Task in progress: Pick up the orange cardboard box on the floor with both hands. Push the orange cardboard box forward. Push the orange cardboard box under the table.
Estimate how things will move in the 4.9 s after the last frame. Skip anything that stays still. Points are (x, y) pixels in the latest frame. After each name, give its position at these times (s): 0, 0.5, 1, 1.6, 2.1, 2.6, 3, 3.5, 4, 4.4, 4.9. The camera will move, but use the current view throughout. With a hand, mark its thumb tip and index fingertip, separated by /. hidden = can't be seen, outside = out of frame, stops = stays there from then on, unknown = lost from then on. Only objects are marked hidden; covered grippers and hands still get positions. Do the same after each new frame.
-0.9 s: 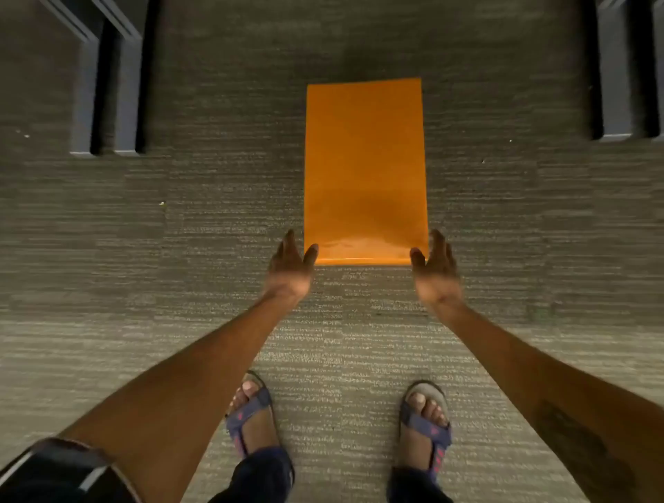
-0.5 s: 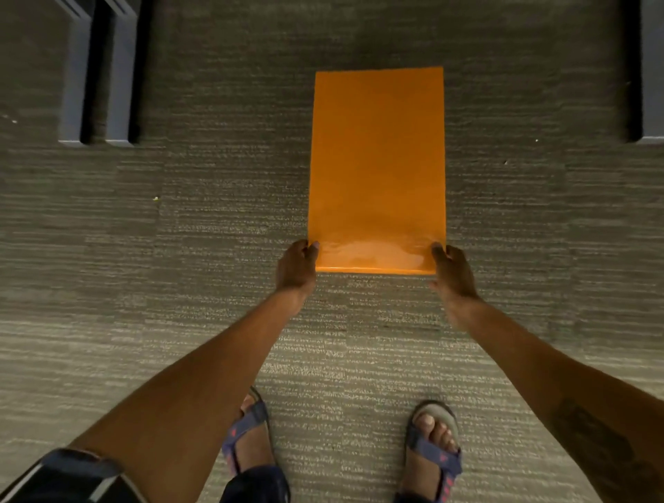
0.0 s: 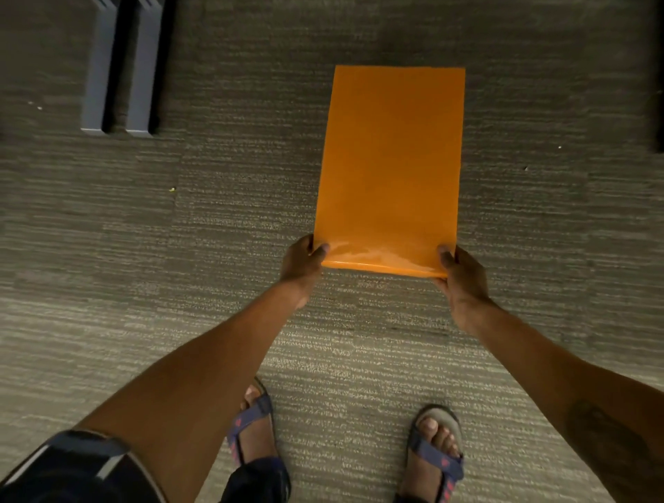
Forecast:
orange cardboard box: (392, 168) (343, 131) (295, 119) (282, 113) (274, 114) (278, 116) (282, 115) (286, 117) (241, 84) (194, 61) (166, 41)
left hand: (326, 244)/(328, 241) (277, 221)/(280, 217) (236, 193)/(242, 198) (231, 186)/(235, 194) (229, 200)/(211, 170) (224, 179)/(203, 166) (231, 173)/(217, 171) (231, 178)/(236, 185) (187, 147)/(198, 152) (141, 116)/(153, 122) (115, 96)/(114, 99)
right hand: (440, 247)/(440, 242) (398, 217)/(395, 214) (345, 191)/(348, 190) (330, 186)/(330, 189) (322, 197)/(345, 171) (327, 190)/(351, 173) (333, 182)/(353, 180) (332, 182)/(341, 186) (288, 152)/(297, 150) (236, 124)/(247, 125) (210, 97)/(221, 98)

